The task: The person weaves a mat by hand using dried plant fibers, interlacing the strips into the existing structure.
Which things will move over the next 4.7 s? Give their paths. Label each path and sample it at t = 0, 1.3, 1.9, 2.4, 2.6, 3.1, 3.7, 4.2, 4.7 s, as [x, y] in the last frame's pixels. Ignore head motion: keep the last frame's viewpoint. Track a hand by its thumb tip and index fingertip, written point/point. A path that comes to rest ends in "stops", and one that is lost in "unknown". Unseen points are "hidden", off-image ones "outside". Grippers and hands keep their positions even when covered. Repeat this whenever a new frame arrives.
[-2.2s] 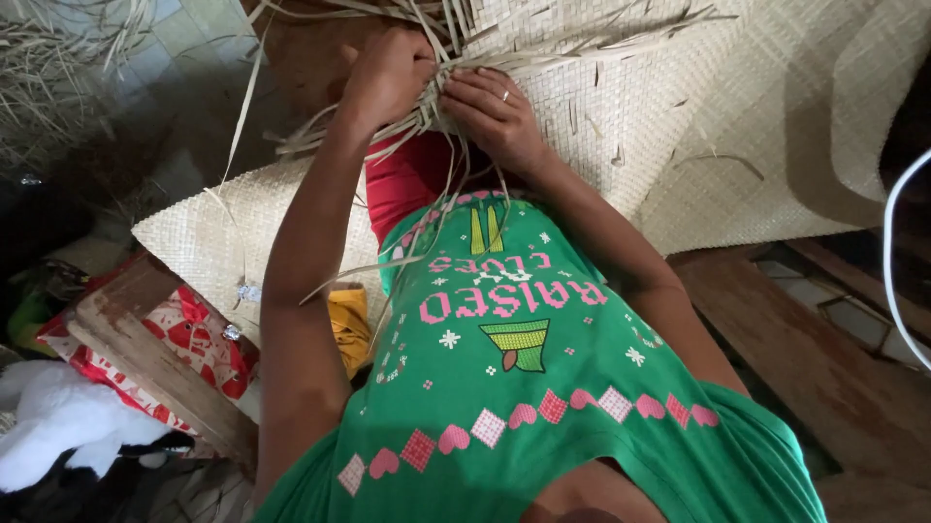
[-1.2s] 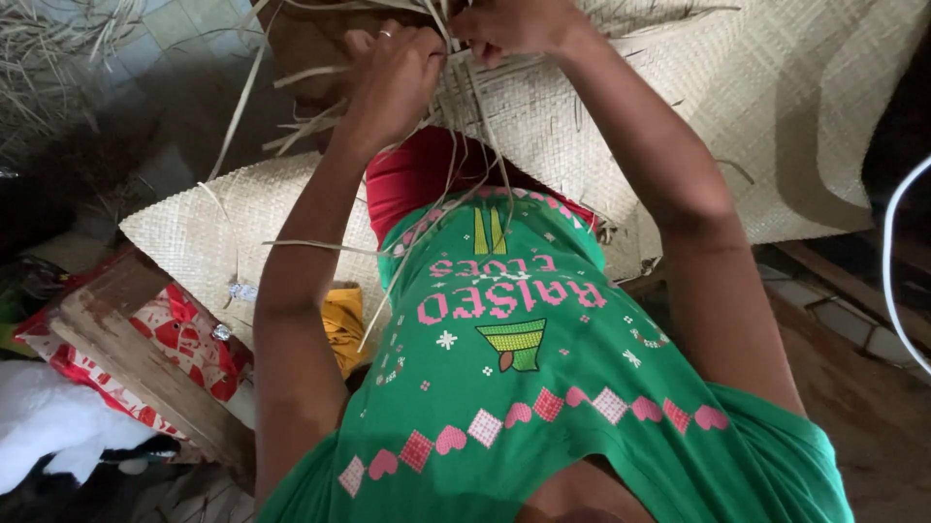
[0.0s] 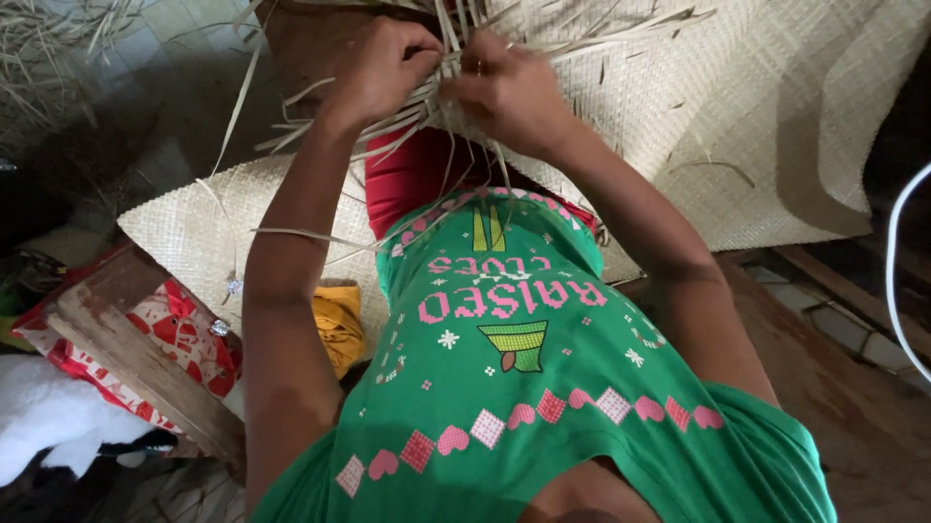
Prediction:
right hand: [464, 90]/[443, 89] [458, 44]/[451, 44] [462, 47]/[472, 47] [476, 46]/[484, 48] [479, 42]/[483, 66] [473, 46]/[460, 53] [515, 60]/[535, 72] [534, 19]/[540, 44] [456, 41]/[450, 40]

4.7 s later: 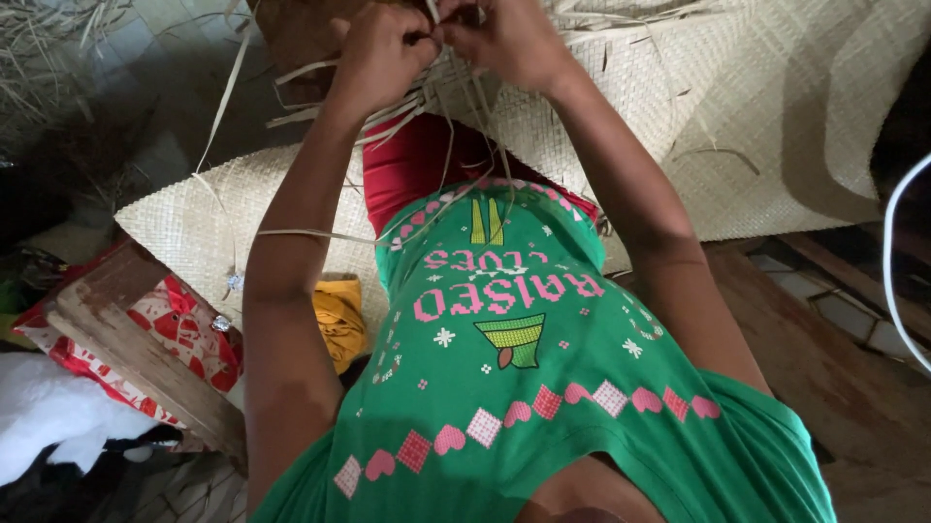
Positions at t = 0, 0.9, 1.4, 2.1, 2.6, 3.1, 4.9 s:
dried plant fiber strips: [442, 44] [439, 45] [443, 48] [444, 48] [445, 47] [452, 53] [461, 46]
left hand: [432, 40]/[428, 56] [428, 37]/[428, 52] [422, 44]/[432, 62] [424, 40]/[428, 55] [434, 39]/[427, 61] [422, 38]/[409, 47] [456, 44]/[461, 43]
right hand: [444, 30]/[437, 30] [433, 27]/[436, 30] [445, 77]/[443, 79] [447, 83]/[446, 74] [445, 84]/[441, 77] [455, 76]/[466, 84] unknown

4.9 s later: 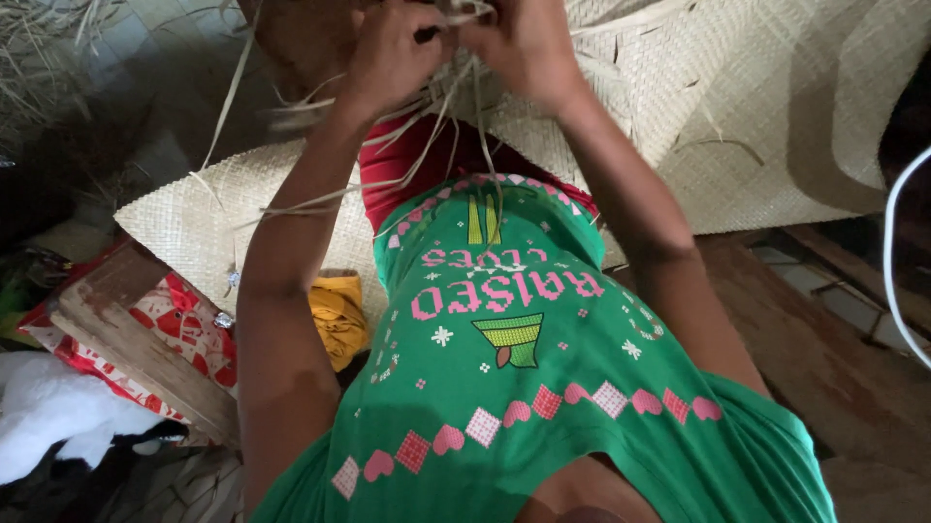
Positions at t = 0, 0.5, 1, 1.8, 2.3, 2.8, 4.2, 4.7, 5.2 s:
dried plant fiber strips: [460, 36] [483, 43] [478, 35] [476, 36] [465, 22] [480, 29] [460, 30] [449, 32] [461, 30]
left hand: [454, 34]/[460, 33] [473, 41]/[464, 50] [470, 31]/[440, 57] [470, 54]/[463, 49] [460, 48]/[463, 44] [467, 33]/[457, 48] [464, 22]/[433, 36] outside unknown

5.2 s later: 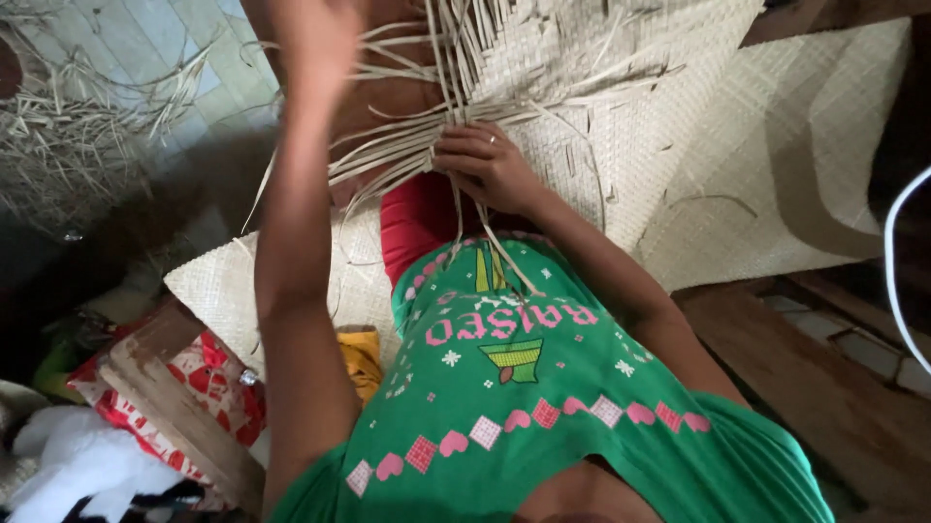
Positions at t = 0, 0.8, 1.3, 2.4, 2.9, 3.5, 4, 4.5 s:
dried plant fiber strips: [451, 116] [457, 114] [457, 112] [456, 113] [472, 107] [449, 115] [455, 117] [461, 113]
right hand: [445, 170]/[431, 162] [447, 167]/[445, 149] [451, 161]/[444, 149] [447, 160]/[444, 145] [453, 158]/[453, 148] stops

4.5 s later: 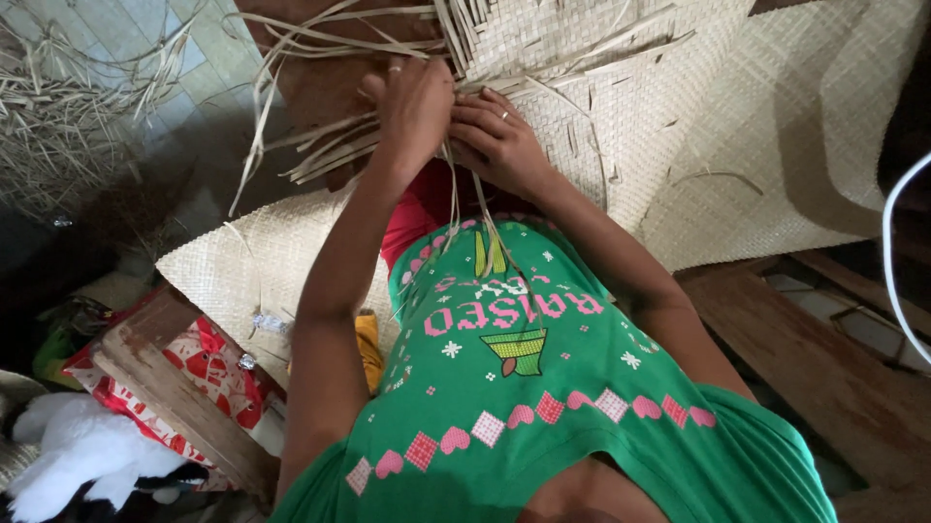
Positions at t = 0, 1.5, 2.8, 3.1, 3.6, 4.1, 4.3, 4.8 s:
dried plant fiber strips: [457, 87] [451, 72] [445, 71] [443, 77] [443, 70] [452, 72] [453, 75] [431, 83]
left hand: [450, 86]/[445, 99] [444, 80]/[449, 73] [429, 81]/[438, 84] [438, 78]/[443, 80] [438, 76]/[443, 84] [430, 80]/[442, 90] [438, 76]/[442, 91] [437, 80]/[443, 84]
right hand: [448, 143]/[446, 129] [438, 34]/[443, 31] [432, 38]/[436, 32] [457, 88]/[440, 93] [460, 85]/[444, 91] [463, 16]/[458, 15] outside [429, 80]/[433, 87]

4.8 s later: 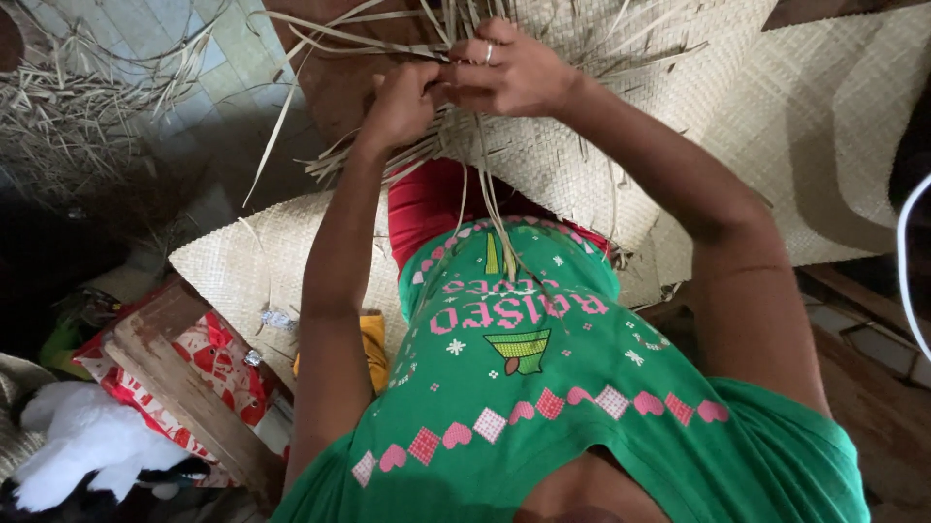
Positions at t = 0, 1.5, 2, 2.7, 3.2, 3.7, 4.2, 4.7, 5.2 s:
dried plant fiber strips: [442, 87] [460, 84] [460, 92] [464, 91] [460, 90] stops
left hand: [448, 85]/[454, 89] [451, 90]/[454, 98] [448, 92]/[459, 96] [445, 88]/[442, 111] [432, 103]/[439, 113] [441, 94]/[454, 94] stops
right hand: [441, 84]/[445, 91] [464, 82]/[478, 87] [467, 83]/[477, 90] [505, 78]/[503, 89] [492, 78]/[476, 76] [466, 91]/[465, 84] [466, 88]/[468, 79] [455, 85]/[460, 82] [465, 94]/[472, 91]

